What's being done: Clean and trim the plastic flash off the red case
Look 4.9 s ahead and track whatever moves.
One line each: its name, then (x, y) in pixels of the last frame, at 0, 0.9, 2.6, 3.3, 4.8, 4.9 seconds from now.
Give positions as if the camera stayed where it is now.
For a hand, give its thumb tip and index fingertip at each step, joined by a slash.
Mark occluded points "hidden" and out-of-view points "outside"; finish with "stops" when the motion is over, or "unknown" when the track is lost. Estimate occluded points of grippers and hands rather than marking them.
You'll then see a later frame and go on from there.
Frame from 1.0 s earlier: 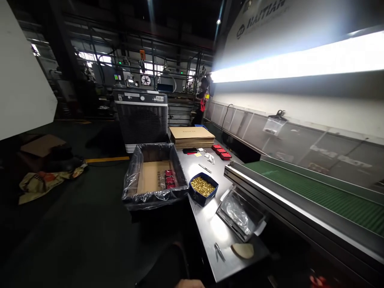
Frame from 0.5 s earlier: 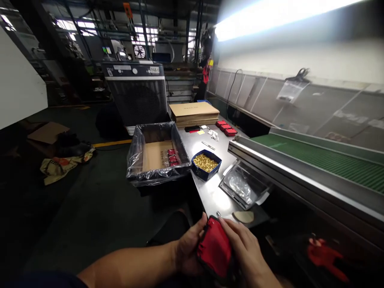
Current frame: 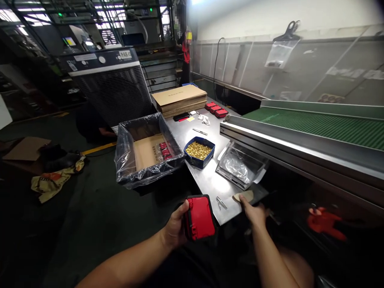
red plastic case with black trim: (200, 218) (210, 220) (202, 212) (203, 212) (205, 223) (205, 223)
curved wooden scraper: (244, 196) (236, 237) hidden (239, 196) stops
metal nail clipper: (221, 203) (221, 203) (221, 203) (221, 203) (238, 229) (238, 229)
left hand: (186, 202)/(205, 206) (196, 195)/(216, 199) (181, 187)/(206, 191) (183, 189)/(203, 195) (225, 260)/(189, 201) (226, 260)/(190, 205)
right hand: (242, 194)/(253, 199) (219, 236)/(219, 224) unknown

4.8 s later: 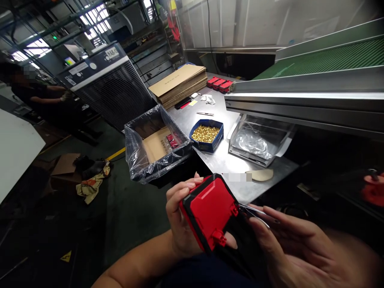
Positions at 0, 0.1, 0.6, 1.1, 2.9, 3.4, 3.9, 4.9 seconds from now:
red plastic case with black trim: (210, 211) (210, 211) (211, 206) (226, 217) hidden hidden (219, 232) (218, 239)
metal nail clipper: (257, 214) (256, 214) (286, 218) (262, 221) hidden hidden (246, 198) (220, 221)
left hand: (240, 253)/(187, 189) (241, 253)/(188, 193) (232, 252)/(190, 182) (244, 260)/(241, 195) unknown
right hand: (252, 219)/(266, 211) (252, 219)/(266, 213) (282, 216)/(287, 212) (243, 220)/(240, 201) unknown

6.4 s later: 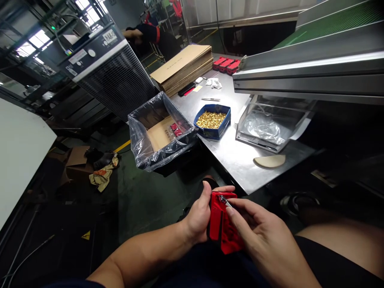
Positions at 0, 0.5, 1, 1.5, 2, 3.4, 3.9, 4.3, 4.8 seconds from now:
red plastic case with black trim: (225, 222) (225, 224) (226, 225) (229, 228) (228, 230) (229, 222) (228, 219) (234, 218) (257, 225)
metal nail clipper: (226, 202) (226, 205) (226, 207) (234, 200) (227, 203) (231, 208) (227, 209) (267, 217) (281, 200)
left hand: (203, 182)/(233, 189) (209, 182)/(234, 190) (210, 183)/(235, 191) (206, 183)/(238, 194) (209, 184)/(253, 213) (211, 179)/(238, 189) (210, 184)/(236, 186) (208, 176)/(236, 187) (256, 230)/(253, 203)
right hand: (226, 208)/(223, 202) (227, 211)/(225, 205) (225, 211)/(223, 205) (238, 214)/(232, 199) (240, 215)/(228, 199) (233, 219)/(230, 207) (227, 213)/(223, 210) (259, 223)/(260, 210) (291, 198)/(271, 201)

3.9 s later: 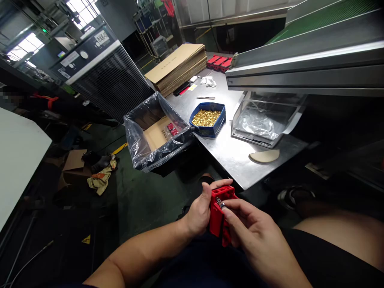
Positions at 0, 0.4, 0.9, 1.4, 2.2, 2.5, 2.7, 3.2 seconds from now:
red plastic case with black trim: (223, 214) (229, 213) (250, 219) (250, 229) (251, 215) (260, 219) (261, 224) (249, 221)
metal nail clipper: (221, 205) (259, 210) (273, 193) (265, 198) (282, 197) (313, 192) (297, 194) (299, 194)
left hand: (204, 180)/(231, 182) (202, 173)/(230, 183) (248, 222)/(246, 197) (262, 256)/(243, 216) (248, 241)/(233, 202) (248, 243)/(237, 208) (237, 228)/(239, 208) (260, 242)/(250, 196)
right hand: (221, 208)/(218, 206) (252, 217)/(254, 204) (282, 190)/(264, 195) (273, 197)/(259, 201) (289, 190)/(274, 194) (320, 190)/(291, 192) (309, 189)/(285, 192) (302, 192)/(295, 185)

